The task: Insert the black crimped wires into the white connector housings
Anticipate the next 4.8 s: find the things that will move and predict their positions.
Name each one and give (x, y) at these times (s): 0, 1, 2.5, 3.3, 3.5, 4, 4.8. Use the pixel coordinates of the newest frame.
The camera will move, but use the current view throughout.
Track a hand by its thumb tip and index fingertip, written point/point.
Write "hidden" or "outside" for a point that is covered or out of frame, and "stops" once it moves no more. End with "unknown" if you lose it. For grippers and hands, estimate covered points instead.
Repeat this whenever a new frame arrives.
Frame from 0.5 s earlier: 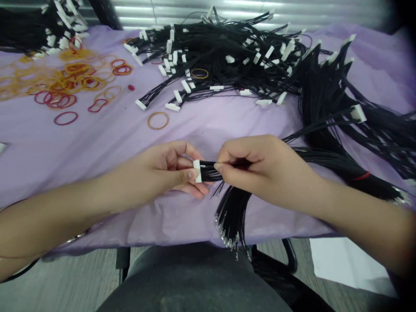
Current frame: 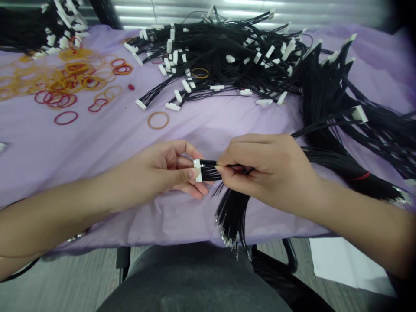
left hand: (209, 177)/(205, 169) (208, 176)/(204, 171) (207, 177)/(203, 170) (205, 178)/(203, 171) (205, 181)/(203, 174) (205, 169)/(204, 164) (203, 164)/(206, 164)
right hand: (224, 168)/(226, 177) (219, 170)/(228, 179) (219, 170)/(220, 174) (213, 170)/(215, 177) (212, 173)/(215, 182) (229, 170)/(221, 168) (228, 171)/(227, 172)

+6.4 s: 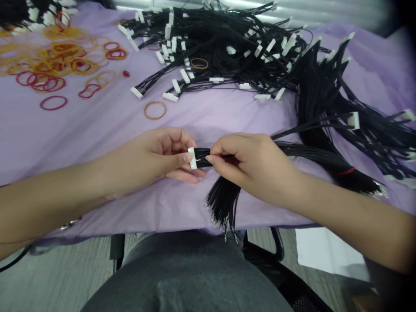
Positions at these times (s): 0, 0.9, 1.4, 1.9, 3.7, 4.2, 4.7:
black wire harness with white connectors: (199, 157) (198, 158) (200, 154) (200, 153) (234, 99) (252, 31) (269, 90)
small bunch of black crimped wires: (229, 159) (222, 162) (231, 159) (241, 156) hidden hidden hidden
left hand: (198, 160)/(199, 158) (199, 160)/(203, 160) (198, 155)/(198, 152) (199, 155)/(201, 153) (195, 149)/(197, 137) (284, 89)/(259, 69) (281, 153)/(261, 121)
right hand: (211, 159)/(215, 164) (205, 162)/(206, 165) (216, 178)/(217, 184) (221, 159)/(225, 168) (247, 116)/(250, 118) (258, 67)/(260, 76) (276, 112)/(273, 107)

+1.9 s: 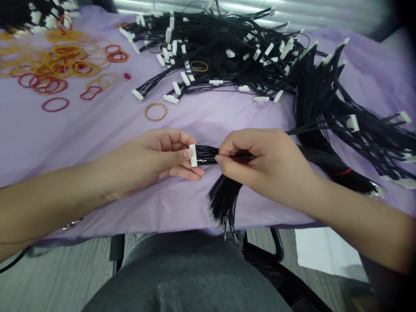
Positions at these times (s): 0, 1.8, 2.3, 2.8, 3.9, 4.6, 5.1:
black wire harness with white connectors: (200, 154) (234, 102) (250, 37) (267, 93) hidden hidden hidden
left hand: (199, 156)/(201, 154) (196, 151)/(198, 139) (281, 94)/(257, 74) (279, 155)/(260, 123) (256, 192)/(260, 163) (224, 237)/(245, 189) (216, 166)/(228, 137)
right hand: (221, 161)/(225, 169) (246, 119)/(249, 120) (257, 72)/(259, 80) (274, 114)/(272, 109) (383, 95)/(390, 106) unknown

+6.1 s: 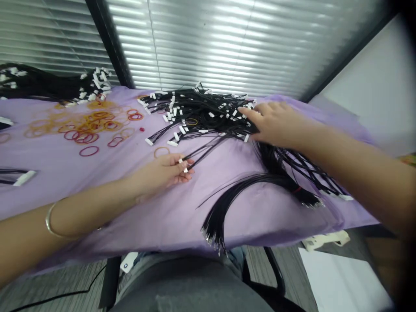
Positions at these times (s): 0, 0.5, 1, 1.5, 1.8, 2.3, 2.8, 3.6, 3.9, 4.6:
black wire harness with white connectors: (213, 144) (211, 139) (212, 138) (232, 168) (233, 161) (224, 140) (220, 145) (221, 152) stops
small bunch of black crimped wires: hidden hidden hidden (219, 193) (223, 189) (223, 164) (224, 168) (225, 175) stops
left hand: (189, 161)/(190, 162) (189, 165)/(194, 163) (191, 166)/(196, 161) (200, 163)/(197, 163) (205, 178)/(201, 178) (198, 179)/(200, 177) (200, 181)/(202, 180) (200, 185)/(202, 183) stops

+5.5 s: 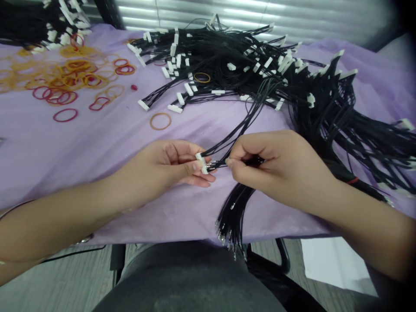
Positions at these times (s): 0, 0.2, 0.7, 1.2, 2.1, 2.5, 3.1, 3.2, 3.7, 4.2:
black wire harness with white connectors: (248, 120) (248, 119) (246, 122) (246, 124) (243, 127) (240, 127) (242, 112) (241, 115) (251, 106) (242, 101)
small bunch of black crimped wires: (252, 161) (252, 161) (250, 163) (250, 162) (245, 165) (244, 163) (239, 162) (238, 163) (223, 161) (229, 150)
left hand: (212, 167)/(212, 167) (213, 168)/(213, 167) (212, 169)/(215, 170) (212, 171)/(214, 171) (213, 170)/(215, 175) (213, 170)/(213, 172) (212, 176)/(211, 176) (211, 175)/(210, 175) (213, 165)/(206, 166) (210, 161)/(208, 159)
right hand: (234, 166)/(242, 175) (235, 166)/(242, 175) (233, 166)/(240, 176) (234, 165)/(242, 177) (226, 169)/(231, 179) (224, 165)/(226, 174) (217, 167)/(220, 175) (216, 168)/(219, 175) (218, 165)/(213, 162) (228, 159)/(217, 158)

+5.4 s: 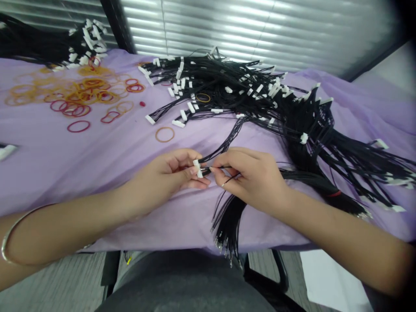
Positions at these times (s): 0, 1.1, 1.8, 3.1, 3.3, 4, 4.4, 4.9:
black wire harness with white connectors: (238, 126) (231, 130) (236, 129) (242, 127) (244, 126) (238, 131) (234, 134) (235, 134)
small bunch of black crimped wires: (229, 172) (230, 160) hidden hidden hidden hidden hidden hidden
small bunch of black crimped wires: hidden hidden hidden (244, 166) (244, 169) (241, 171) (234, 172) (232, 176)
left hand: (206, 170)/(207, 167) (202, 165)/(204, 161) (204, 167)/(203, 162) (208, 181)/(215, 182) (210, 182)/(215, 184) (210, 184)/(215, 187) (210, 189)/(216, 188) (208, 189)/(215, 190)
right hand: (217, 171)/(216, 171) (231, 181)/(228, 180) unknown

